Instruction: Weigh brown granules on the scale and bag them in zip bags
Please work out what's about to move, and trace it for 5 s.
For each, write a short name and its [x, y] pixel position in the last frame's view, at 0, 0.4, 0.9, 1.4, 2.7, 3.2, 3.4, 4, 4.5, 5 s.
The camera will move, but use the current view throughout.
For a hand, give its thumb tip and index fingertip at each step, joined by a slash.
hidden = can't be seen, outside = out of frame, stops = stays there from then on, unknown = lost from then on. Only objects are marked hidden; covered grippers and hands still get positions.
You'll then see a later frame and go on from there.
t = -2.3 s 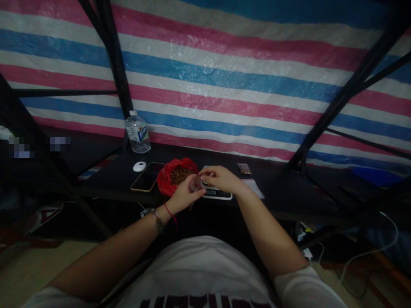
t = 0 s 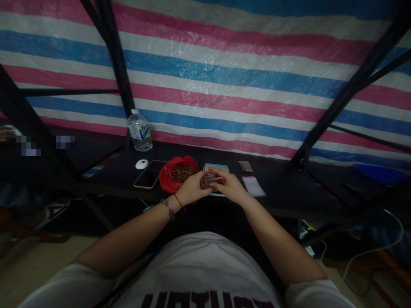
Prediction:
clear zip bag of brown granules: [205, 181] [204, 179] [203, 179] [198, 175] [215, 180] [214, 189] [212, 187] [211, 182] stops
small clear plastic cup: [211, 178] [211, 174] [210, 173] [227, 167] hidden hidden hidden hidden hidden hidden
left hand: [213, 188]/[211, 180] [213, 185]/[210, 177] [214, 186]/[210, 177] [207, 177]/[203, 166] [217, 191]/[216, 187] [217, 188]/[219, 178] [214, 181]/[217, 178] [210, 174]/[208, 174] stops
right hand: [211, 185]/[207, 169] [213, 181]/[211, 165] [213, 179]/[211, 165] [224, 170]/[227, 158] [222, 175]/[223, 176] [220, 180]/[221, 181] [219, 180]/[220, 180] [219, 175]/[220, 177] stops

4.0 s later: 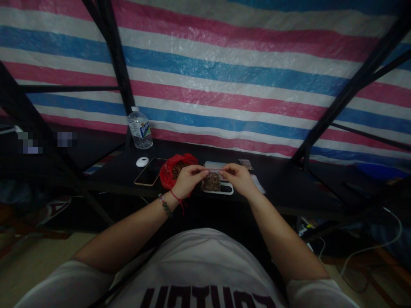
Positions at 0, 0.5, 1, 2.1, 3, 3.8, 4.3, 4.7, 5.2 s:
clear zip bag of brown granules: [211, 180] [210, 179] [212, 180] [213, 180] [213, 184] [214, 180] [212, 177] [211, 177] [265, 156]
left hand: [210, 172]/[209, 171] [209, 172]/[208, 171] [209, 172]/[207, 170] [209, 173]/[207, 173] [212, 178]/[212, 179] [208, 173]/[206, 174] [211, 176]/[209, 169] [211, 177]/[210, 170] [202, 169]/[200, 168]
right hand: [219, 172]/[220, 175] [217, 174]/[219, 174] [219, 173]/[221, 174] [217, 173]/[218, 173] [213, 179]/[213, 181] [217, 173]/[221, 173] [210, 182]/[208, 181] [210, 184]/[208, 178] [266, 161]/[268, 160]

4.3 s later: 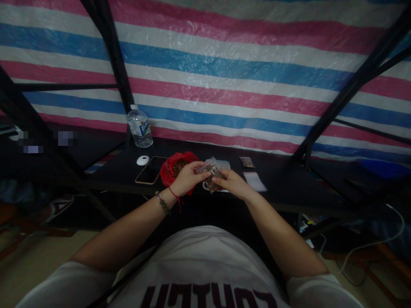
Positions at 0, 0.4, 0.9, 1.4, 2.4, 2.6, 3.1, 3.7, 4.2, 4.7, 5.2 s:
clear zip bag of brown granules: [213, 175] [212, 175] [266, 154] [262, 168] stops
left hand: [212, 174]/[210, 167] [212, 175]/[211, 168] [203, 167]/[201, 166] [184, 167]/[185, 167] [192, 171]/[191, 166] [196, 172]/[192, 169] [191, 168]/[189, 169] [192, 165]/[188, 168] [192, 168]/[188, 169] [209, 162]/[204, 164] [232, 170]/[227, 168]
right hand: [211, 180]/[209, 179] [211, 182]/[209, 176] [268, 158]/[270, 157] [266, 165]/[272, 162] [237, 167]/[237, 162] [237, 170]/[238, 165] [238, 172]/[238, 167] [230, 185]/[235, 188] stops

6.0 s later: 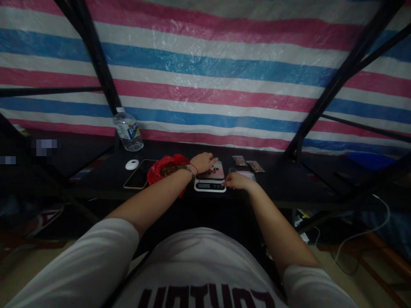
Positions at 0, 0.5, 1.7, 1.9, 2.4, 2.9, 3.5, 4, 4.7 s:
small clear plastic cup: hidden hidden hidden hidden hidden hidden [229, 165] [225, 167] [219, 169]
left hand: [217, 159]/[212, 161] [194, 171]/[191, 173] [196, 179]/[193, 183] [195, 176]/[193, 180] [186, 170]/[183, 174] [187, 168]/[183, 169] [216, 173]/[219, 166] [214, 177]/[216, 170] [212, 174]/[214, 172]

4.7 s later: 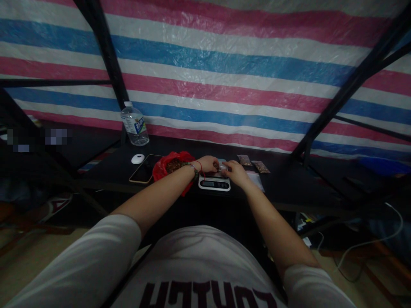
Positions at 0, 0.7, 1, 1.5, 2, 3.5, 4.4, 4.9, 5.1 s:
small clear plastic cup: [223, 168] [225, 165] [226, 161] [231, 159] [225, 161] [164, 164] [183, 165] [180, 167] [180, 168]
left hand: [216, 172]/[219, 170] [222, 164]/[223, 162] [225, 157]/[230, 154] [218, 166]/[219, 167] [223, 155]/[227, 154] [171, 167]/[168, 159] [187, 169]/[186, 163] [186, 171]/[183, 168] [186, 171]/[182, 167]
right hand: [224, 171]/[221, 164] [222, 167]/[223, 162] [225, 163]/[225, 160] [230, 162]/[231, 157] [223, 165]/[226, 160] [178, 176]/[173, 176] [185, 165]/[180, 166] [179, 165]/[177, 162] [176, 164]/[176, 163]

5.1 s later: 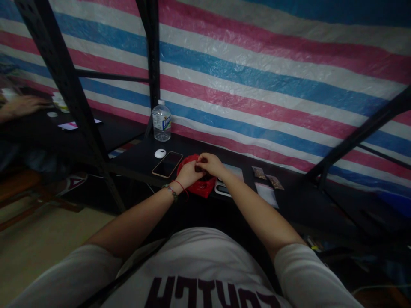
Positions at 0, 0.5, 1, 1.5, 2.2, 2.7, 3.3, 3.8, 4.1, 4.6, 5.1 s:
small clear plastic cup: [198, 169] [199, 167] [194, 165] [194, 165] [197, 166] [207, 165] [235, 172] stops
empty clear zip bag: [266, 194] [266, 194] [266, 194] [266, 194] [266, 194] [266, 194] [266, 194] [266, 194] [260, 186] [258, 185] [261, 188]
left hand: [205, 173]/[202, 168] [204, 172]/[202, 164] [199, 167]/[198, 162] [198, 169]/[197, 163] [202, 170]/[202, 164] [205, 170]/[203, 154] [201, 176]/[205, 176] [203, 178]/[204, 176] [202, 174]/[203, 173] [203, 167]/[202, 168] [202, 168]/[202, 169]
right hand: [198, 164]/[198, 163] [201, 159]/[201, 162] [202, 177]/[198, 177] [204, 168]/[201, 168] [201, 165]/[198, 163] [204, 173]/[203, 160] [231, 175]/[234, 169] [251, 174]/[253, 173] [258, 189]/[261, 188] stops

